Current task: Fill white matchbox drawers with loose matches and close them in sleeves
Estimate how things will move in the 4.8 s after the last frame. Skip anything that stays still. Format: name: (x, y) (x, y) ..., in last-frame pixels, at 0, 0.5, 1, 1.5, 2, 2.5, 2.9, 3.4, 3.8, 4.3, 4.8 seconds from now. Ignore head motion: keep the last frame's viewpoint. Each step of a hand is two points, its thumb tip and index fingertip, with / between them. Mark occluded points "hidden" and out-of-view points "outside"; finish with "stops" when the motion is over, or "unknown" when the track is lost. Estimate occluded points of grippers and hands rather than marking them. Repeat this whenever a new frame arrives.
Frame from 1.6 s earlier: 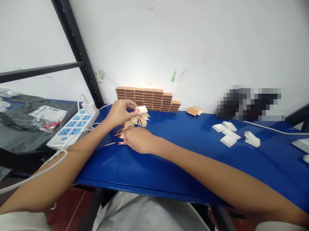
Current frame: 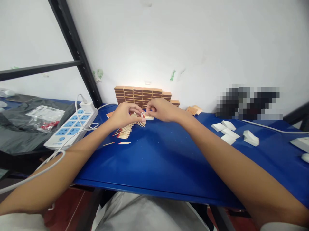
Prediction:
white matchbox drawer: (148, 116) (141, 110) (142, 112) (144, 115) (142, 113) (142, 113) (141, 112) (141, 112) (142, 114) (143, 117) (139, 108)
small bunch of red-tipped matches: (124, 143) (123, 143) (134, 130) (145, 118) hidden hidden hidden hidden hidden hidden hidden
red-tipped match: (109, 144) (109, 144) (109, 144) (109, 144) (106, 144) (117, 134) hidden hidden hidden hidden hidden
left hand: (147, 122)/(143, 114) (141, 114)/(136, 109) (142, 119)/(141, 114) (145, 122)/(142, 115) (142, 117)/(138, 112) (142, 117)/(138, 112) (141, 116)/(137, 111) (142, 117)/(137, 112) (139, 118)/(139, 114) (143, 123)/(140, 115) (141, 113)/(135, 108)
right hand: (148, 113)/(150, 114) (126, 142)/(129, 141) (138, 129)/(138, 132) (146, 116)/(146, 117) (110, 152)/(110, 148) (122, 133)/(122, 135) (116, 137)/(121, 137) (121, 140)/(123, 141) (127, 133)/(130, 135) (144, 115)/(145, 115) (141, 121)/(144, 122)

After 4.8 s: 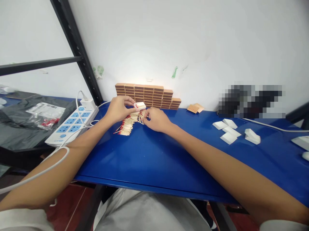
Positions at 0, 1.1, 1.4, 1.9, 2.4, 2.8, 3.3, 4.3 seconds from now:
white matchbox drawer: (140, 106) (147, 119) (149, 120) (149, 120) (148, 117) (142, 109) (144, 111) (144, 112)
left hand: (142, 111)/(135, 106) (146, 123)/(143, 116) (147, 125)/(144, 117) (146, 125)/(144, 117) (146, 123)/(143, 115) (141, 114)/(137, 108) (143, 116)/(139, 110) (144, 118)/(140, 112)
right hand: (142, 119)/(145, 120) (155, 117)/(156, 120) (154, 118)/(155, 121) (155, 119)/(154, 121) (153, 116)/(153, 118) (151, 125)/(152, 127) (152, 127)/(154, 127) (151, 115)/(152, 116)

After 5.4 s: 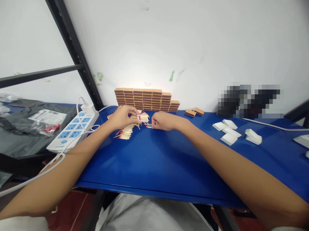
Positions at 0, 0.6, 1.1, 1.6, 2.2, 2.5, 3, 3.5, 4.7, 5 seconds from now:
white matchbox drawer: (143, 118) (146, 123) (145, 119) (142, 117) (147, 122) (147, 123) (146, 120) (139, 112) (146, 120) (146, 120)
left hand: (143, 124)/(140, 117) (144, 128)/(143, 121) (144, 125)/(141, 118) (142, 121)/(138, 115) (145, 127)/(144, 120) (145, 127)/(144, 119) (145, 125)/(142, 118) (142, 116)/(135, 111) (144, 125)/(142, 118) (144, 125)/(142, 117)
right hand: (155, 128)/(156, 129) (150, 122)/(152, 124) (152, 119)/(153, 121) (156, 126)/(153, 129) (151, 120)/(152, 121) (151, 119)/(152, 120) (147, 115)/(148, 117) (144, 120)/(146, 121) (149, 118)/(152, 120) (149, 119)/(151, 120)

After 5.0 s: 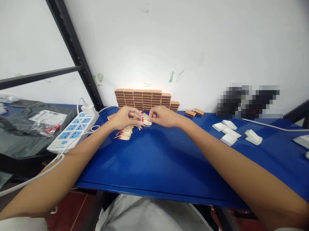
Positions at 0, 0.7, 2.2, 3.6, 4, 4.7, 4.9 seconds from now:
white matchbox drawer: (146, 121) (141, 111) (144, 117) (142, 113) (144, 118) stops
red-tipped match: hidden hidden hidden (145, 126) (147, 118) hidden hidden
left hand: (144, 125)/(142, 118) (141, 116)/(136, 110) (144, 122)/(140, 115) (142, 118)/(137, 112) (144, 124)/(140, 116) stops
right hand: (149, 119)/(151, 120) (149, 125)/(149, 127) (150, 114)/(151, 117) (149, 129)/(151, 130) (151, 118)/(152, 120) (150, 116)/(151, 118) (150, 116)/(152, 118)

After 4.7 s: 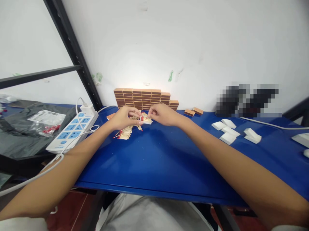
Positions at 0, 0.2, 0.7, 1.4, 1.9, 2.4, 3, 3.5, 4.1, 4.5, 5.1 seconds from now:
white matchbox drawer: (146, 119) (145, 118) (145, 118) (147, 121) (150, 128) stops
left hand: (145, 125)/(142, 118) (145, 123)/(141, 116) (144, 123)/(141, 116) (146, 126)/(143, 118) (150, 133)/(151, 127) (150, 130)/(148, 127) (149, 133)/(151, 123) (149, 134)/(152, 121) (149, 133)/(147, 130) (150, 132)/(147, 130) (149, 132)/(148, 126)
right hand: (150, 115)/(150, 118) (149, 115)/(151, 117) (150, 118)/(151, 119) (149, 118)/(150, 118) (151, 128)/(155, 126) (151, 127)/(153, 128) (150, 127)/(154, 128) (149, 127)/(153, 127) (155, 129)/(157, 129) (153, 127)/(154, 128) (152, 124)/(154, 125)

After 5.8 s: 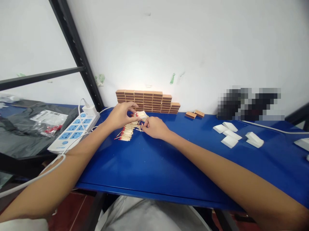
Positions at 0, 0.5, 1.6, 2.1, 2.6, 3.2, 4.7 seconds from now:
white matchbox drawer: (141, 116) (143, 119) (143, 118) (144, 120) (145, 121) (146, 121) (148, 123)
left hand: (141, 119)/(139, 109) (143, 125)/(142, 114) (141, 122)/(140, 112) (143, 126)/(142, 115) (146, 128)/(144, 116) (147, 127)/(145, 116) (148, 127)/(148, 118)
right hand: (142, 128)/(146, 131) (151, 124)/(154, 126) (147, 130)/(151, 131) (151, 128)/(154, 129) (151, 122)/(150, 125) (144, 123)/(147, 125) (147, 120)/(150, 125)

